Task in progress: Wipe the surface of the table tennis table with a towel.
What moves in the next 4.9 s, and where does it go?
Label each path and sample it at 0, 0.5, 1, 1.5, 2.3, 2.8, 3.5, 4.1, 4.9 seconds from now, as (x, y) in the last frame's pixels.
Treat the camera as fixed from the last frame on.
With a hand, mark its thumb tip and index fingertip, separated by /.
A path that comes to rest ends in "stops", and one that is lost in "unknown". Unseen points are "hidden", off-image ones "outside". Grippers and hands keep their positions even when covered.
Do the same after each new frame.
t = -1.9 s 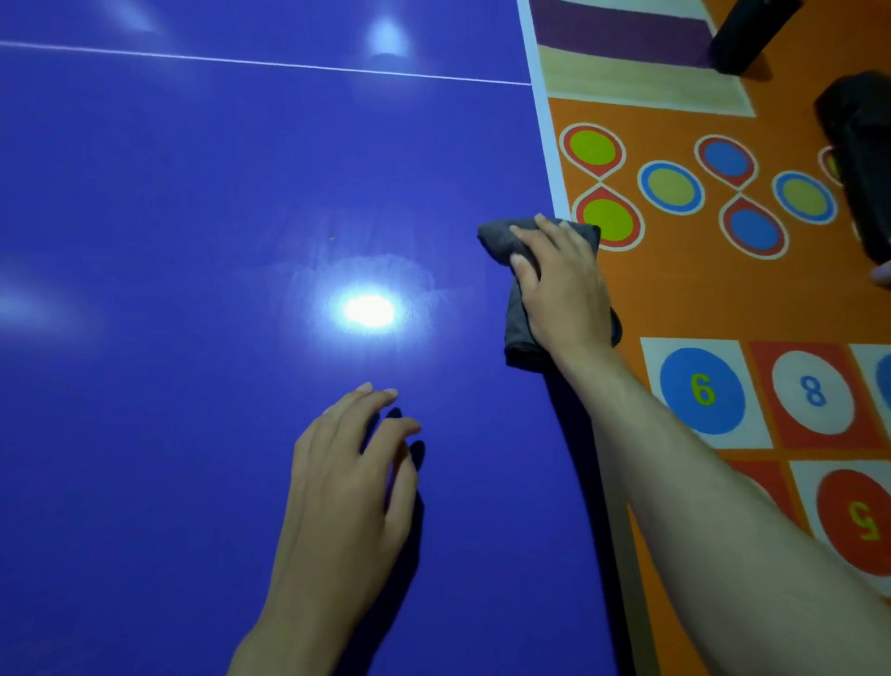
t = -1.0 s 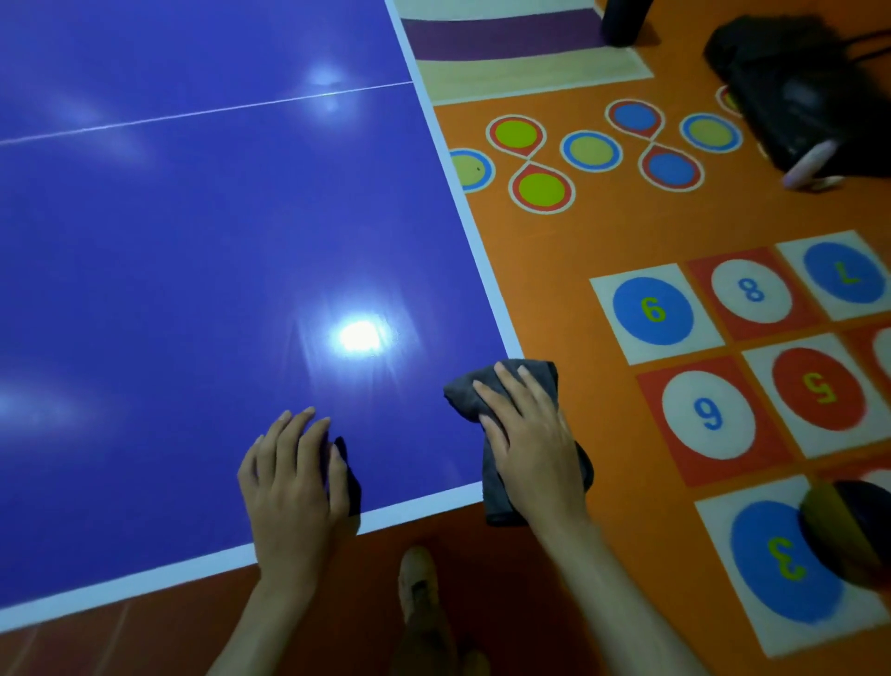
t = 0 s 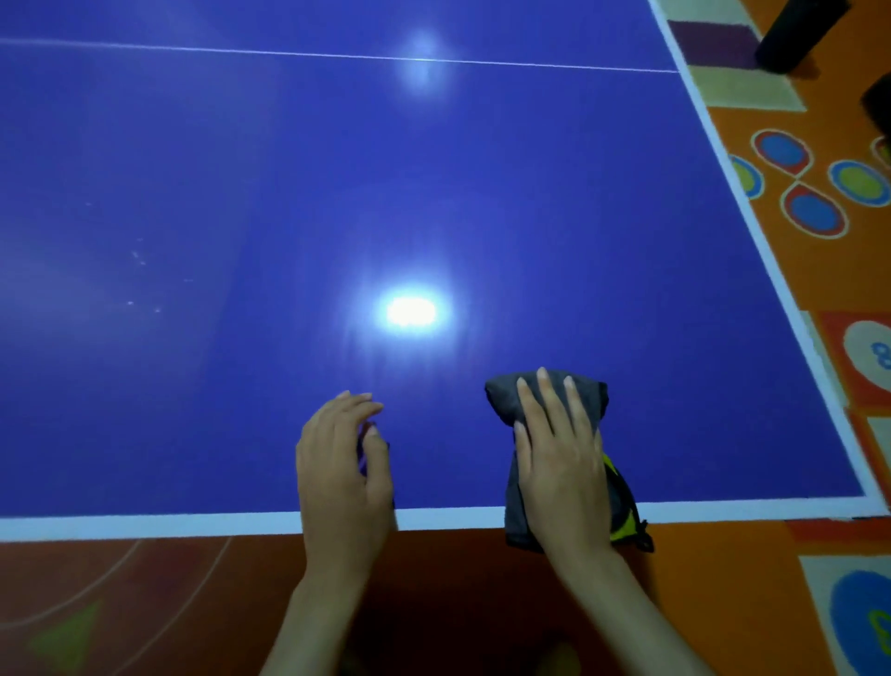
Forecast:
dark gray towel with yellow-green patch: (560, 457) (286, 455) (241, 382) (393, 368) (765, 374) (757, 307) (478, 276) (265, 262) (476, 230)
left hand: (369, 429)/(377, 407) (75, 418)/(92, 393) (59, 390)/(86, 367) (259, 379)/(279, 366) (621, 321)/(627, 321) (608, 304)/(612, 307) (313, 276)/(328, 266) (138, 285)/(157, 273) (352, 237)/(363, 243)
right hand: (523, 429)/(532, 383) (250, 431)/(269, 385) (214, 359)/(212, 318) (372, 350)/(364, 306) (731, 350)/(732, 310) (730, 278)/(727, 249) (458, 262)/(460, 222) (243, 254)/(240, 209) (462, 214)/(458, 179)

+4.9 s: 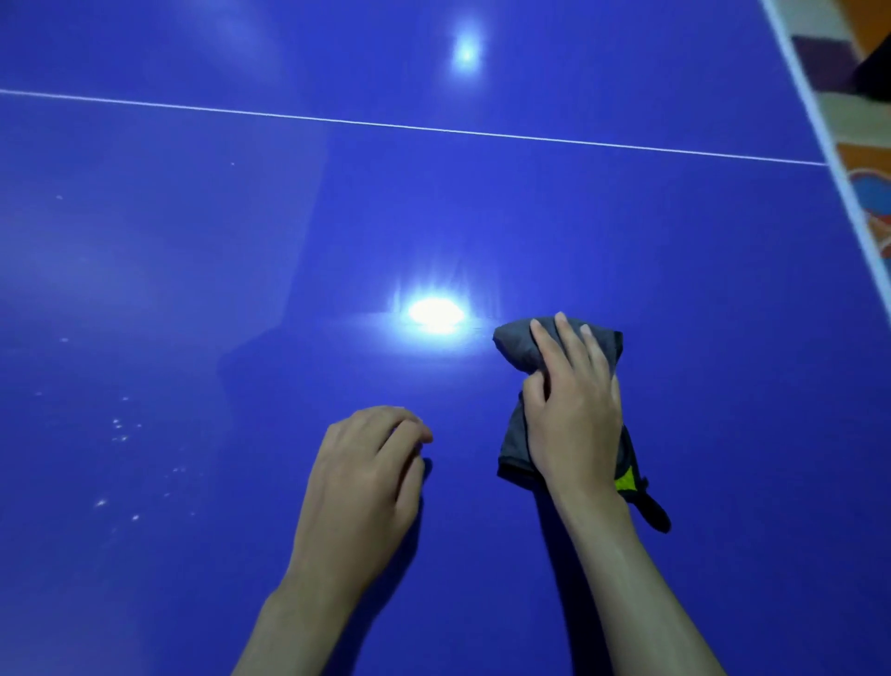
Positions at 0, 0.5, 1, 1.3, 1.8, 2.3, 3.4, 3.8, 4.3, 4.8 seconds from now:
dark gray towel with yellow-green patch: (564, 404) (830, 434) outside (833, 362) (568, 324) (326, 299) (634, 285) (824, 301) (833, 227) (665, 202)
left hand: (406, 450)/(420, 448) (678, 411)/(676, 411) (720, 411)/(718, 409) (646, 415)/(654, 413) (450, 364)/(459, 364) (232, 361)/(253, 350) (515, 336)/(522, 338) (670, 325)/(670, 327) (689, 276)/(690, 283) (545, 253)/(557, 255)
right hand: (546, 376)/(543, 327) (801, 405)/(806, 356) (882, 368)/(877, 324) (805, 336)/(804, 292) (542, 305)/(543, 256) (296, 284)/(297, 233) (621, 262)/(617, 222) (811, 272)/(807, 236) (823, 198)/(814, 170) (651, 180)/(644, 147)

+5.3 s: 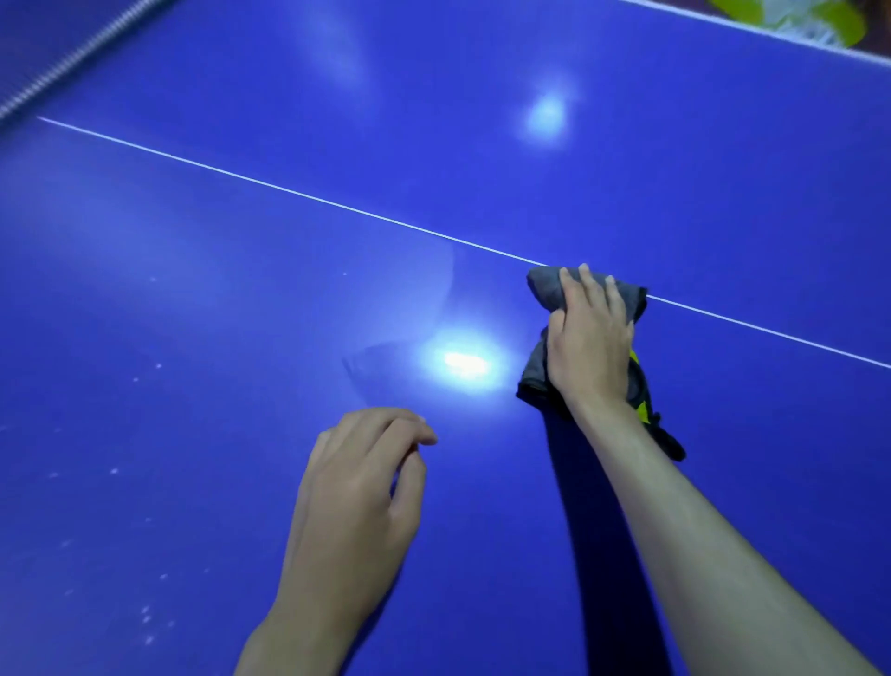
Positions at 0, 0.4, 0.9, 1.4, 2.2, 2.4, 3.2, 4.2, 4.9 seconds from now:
dark gray towel with yellow-green patch: (585, 342) (445, 299) (438, 295) (342, 411) (393, 275) (371, 300) (309, 301) (135, 412) (256, 246)
left hand: (403, 455)/(427, 448) (250, 334)/(266, 309) (254, 324)/(268, 303) (249, 325)/(266, 313) (258, 329)/(281, 297) (249, 317)/(277, 292) (98, 256)/(123, 247) (12, 269)/(51, 254) (33, 270)/(66, 249)
right hand: (568, 313)/(570, 272) (427, 266)/(432, 227) (420, 263)/(426, 229) (324, 380)/(339, 333) (380, 245)/(385, 211) (358, 269)/(362, 231) (300, 275)/(301, 235) (124, 383)/(128, 327) (245, 219)/(249, 185)

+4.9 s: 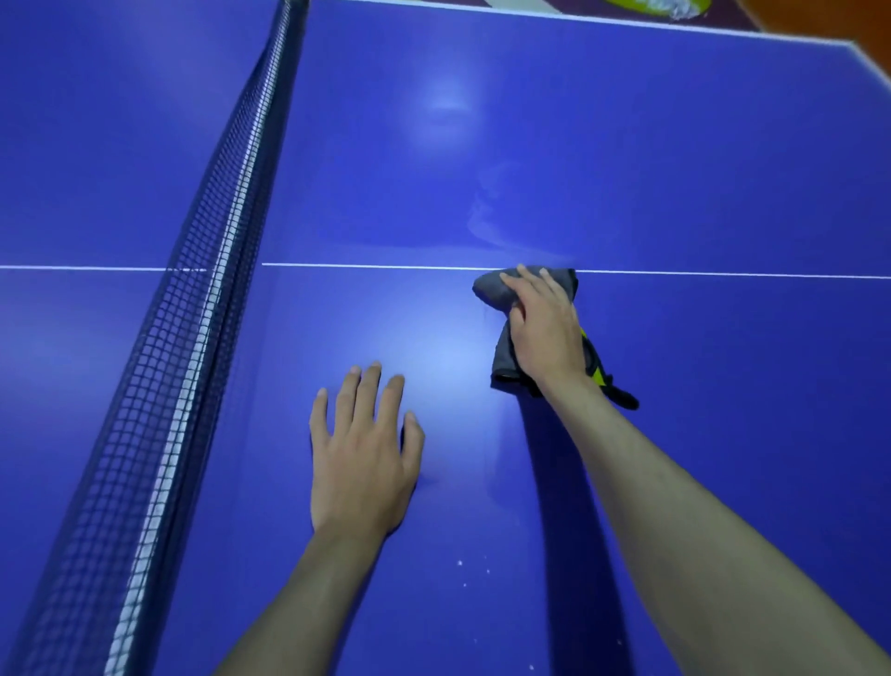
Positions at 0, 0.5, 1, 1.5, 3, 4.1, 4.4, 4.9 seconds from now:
dark gray towel with yellow-green patch: (537, 330) (488, 578) (481, 352) (438, 398) (368, 475) (345, 322) (287, 480) (289, 341)
left hand: (402, 420)/(390, 388) (350, 449)/(347, 424) (338, 455)/(330, 422) (335, 449)/(331, 411) (254, 486)/(279, 437) (142, 491)/(167, 435) stops
right hand: (522, 309)/(507, 277) (456, 553)/(438, 500) (465, 330)/(449, 298) (417, 377)/(403, 339) (342, 452)/(322, 409) (321, 307)/(309, 274) (256, 466)/(240, 418) (259, 325)/(251, 290)

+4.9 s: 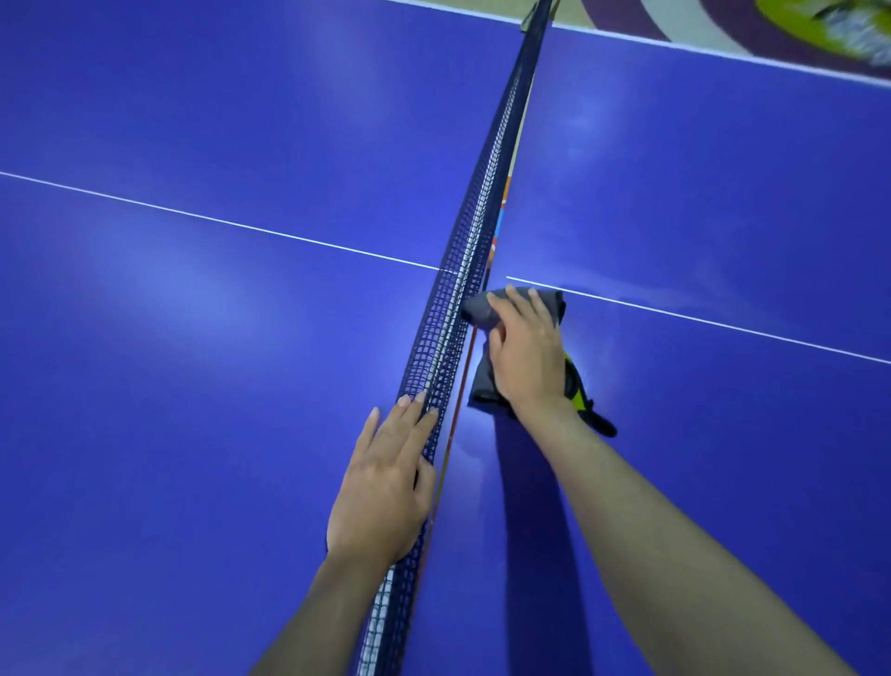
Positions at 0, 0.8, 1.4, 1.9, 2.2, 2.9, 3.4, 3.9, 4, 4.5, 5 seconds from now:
dark gray towel with yellow-green patch: (521, 351) (487, 510) outside outside outside outside outside outside (641, 633) outside outside
left hand: (415, 455)/(426, 410) (397, 503)/(415, 447) outside outside outside outside outside outside outside outside outside
right hand: (500, 331)/(497, 299) (461, 487)/(458, 440) outside outside outside/(459, 639) outside outside (613, 638)/(611, 583) (617, 596)/(612, 543) outside outside

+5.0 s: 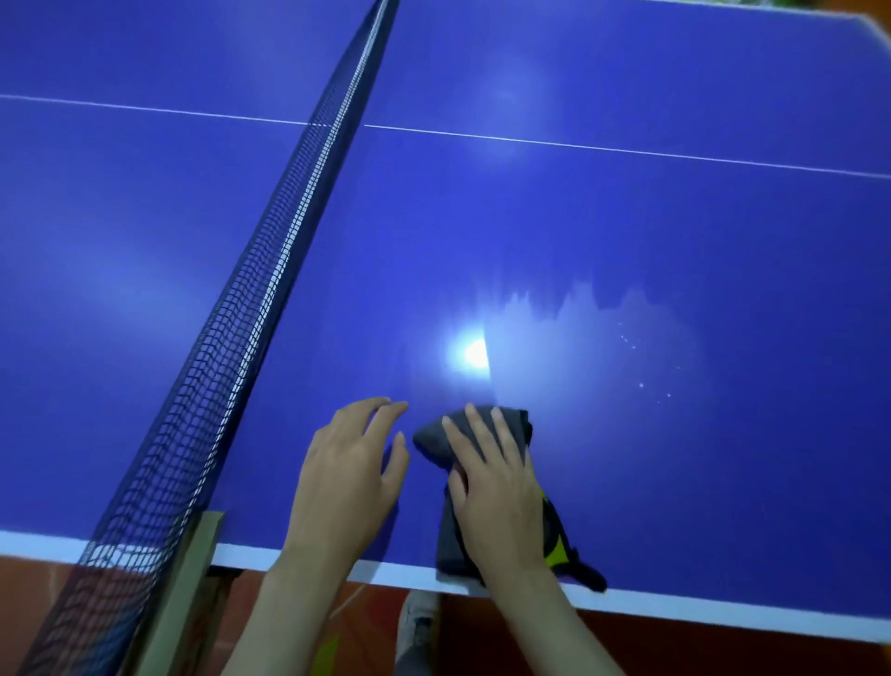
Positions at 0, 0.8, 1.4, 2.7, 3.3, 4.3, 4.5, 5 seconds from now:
dark gray towel with yellow-green patch: (489, 489) (509, 315) (571, 537) (639, 480) (638, 379) (712, 537) (722, 587) (710, 440)
left hand: (396, 442)/(396, 409) (416, 398)/(432, 371) (476, 495)/(486, 456) (523, 460)/(531, 438) (553, 420)/(557, 406) (616, 532)/(619, 504) (623, 544)/(623, 517) (592, 494)/(595, 472)
right hand: (454, 472)/(453, 420) (494, 291)/(487, 266) (536, 518)/(540, 460) (615, 455)/(615, 410) (619, 355)/(616, 321) (677, 509)/(681, 457) (676, 566)/(686, 506) (694, 412)/(684, 377)

